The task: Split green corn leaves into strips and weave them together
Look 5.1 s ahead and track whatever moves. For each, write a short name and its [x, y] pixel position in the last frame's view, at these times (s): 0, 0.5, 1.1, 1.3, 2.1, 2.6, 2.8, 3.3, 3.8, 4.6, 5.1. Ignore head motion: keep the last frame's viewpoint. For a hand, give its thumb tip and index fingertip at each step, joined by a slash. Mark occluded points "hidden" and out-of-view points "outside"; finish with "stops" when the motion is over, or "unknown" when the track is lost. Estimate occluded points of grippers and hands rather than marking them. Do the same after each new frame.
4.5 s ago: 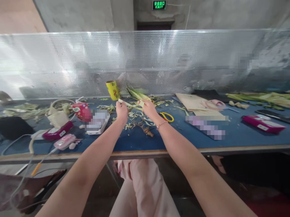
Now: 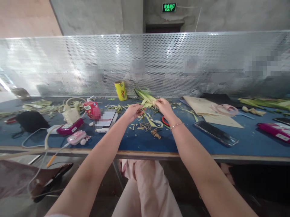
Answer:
pale green woven corn leaf strips: [148, 104] [143, 109] [145, 105] [146, 104] [146, 105] [145, 107] [146, 106] [148, 105] [145, 106] [148, 107] [148, 106]
right hand: [153, 101]/[154, 104] [145, 113]/[140, 110] [145, 105]/[144, 109] [146, 104]/[146, 108] [151, 102]/[148, 106] [150, 106]/[152, 107] [150, 106]/[148, 104] [148, 105]/[149, 110] [147, 106]/[149, 107] [149, 102]/[148, 108] [150, 99]/[145, 100]

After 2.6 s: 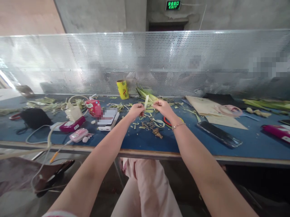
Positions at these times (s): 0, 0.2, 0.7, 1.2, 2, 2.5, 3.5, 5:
left hand: [146, 110]/[143, 110] [145, 110]/[144, 112] [147, 113]/[147, 110] [150, 108]/[148, 111] [148, 105]/[147, 108] [151, 107]/[147, 110] [146, 111]/[146, 106] [144, 104]/[142, 106]
right hand: [152, 105]/[153, 106] [151, 105]/[150, 103] [150, 104]/[150, 109] [148, 105]/[151, 106] [151, 101]/[150, 107] [152, 98]/[147, 99] [147, 105]/[150, 105] [159, 100]/[156, 101]

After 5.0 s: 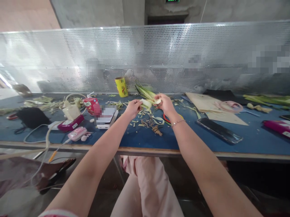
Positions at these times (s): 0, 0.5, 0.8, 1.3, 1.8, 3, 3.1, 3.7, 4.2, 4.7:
pale green woven corn leaf strips: [148, 104] [148, 104] [148, 106] [148, 108] [148, 106] [148, 105] [148, 105] [147, 104] [143, 100] [143, 100]
left hand: [143, 102]/[141, 103] [144, 104]/[141, 104] [146, 106]/[143, 106] [147, 105]/[144, 105] [146, 109]/[146, 102] [148, 108]/[147, 103] [149, 108]/[148, 103] [148, 107]/[146, 103] [142, 102]/[139, 99] [141, 102]/[138, 99]
right hand: [158, 97]/[155, 98] [151, 97]/[150, 98] [150, 98]/[147, 101] [147, 105]/[146, 105] [148, 103]/[148, 104] [147, 103]/[147, 102] [147, 104]/[147, 103] [149, 99]/[148, 99] [148, 107]/[147, 104] [145, 101]/[145, 103]

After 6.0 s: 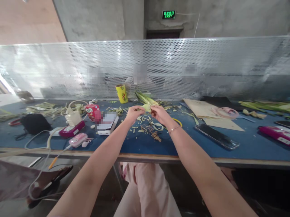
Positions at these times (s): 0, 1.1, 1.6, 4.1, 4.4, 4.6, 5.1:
right hand: [149, 107]/[151, 109] [147, 113]/[149, 111] [147, 112]/[148, 111] unknown

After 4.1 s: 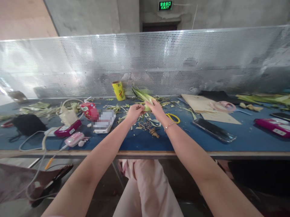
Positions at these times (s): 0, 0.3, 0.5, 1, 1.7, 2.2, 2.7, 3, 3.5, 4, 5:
left hand: [146, 108]/[144, 108] [147, 107]/[144, 109] [146, 107]/[144, 109] [144, 106]/[143, 107] [149, 115]/[149, 102] [148, 114]/[149, 103] [148, 115]/[149, 104] [148, 115]/[149, 106] [148, 116]/[149, 107] [149, 110]/[142, 107] [147, 107]/[141, 106]

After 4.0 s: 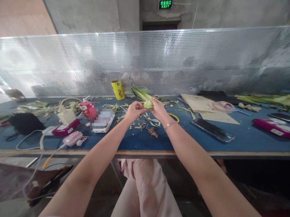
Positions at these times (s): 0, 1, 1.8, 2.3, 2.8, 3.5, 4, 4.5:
left hand: [148, 110]/[141, 107] [146, 106]/[140, 106] [147, 110]/[141, 105] [147, 109]/[141, 103] [148, 110]/[143, 104] [142, 101]/[139, 105] [139, 101]/[137, 104] [142, 103]/[141, 105]
right hand: [149, 96]/[150, 100] [146, 98]/[147, 99] [145, 101]/[148, 100] unknown

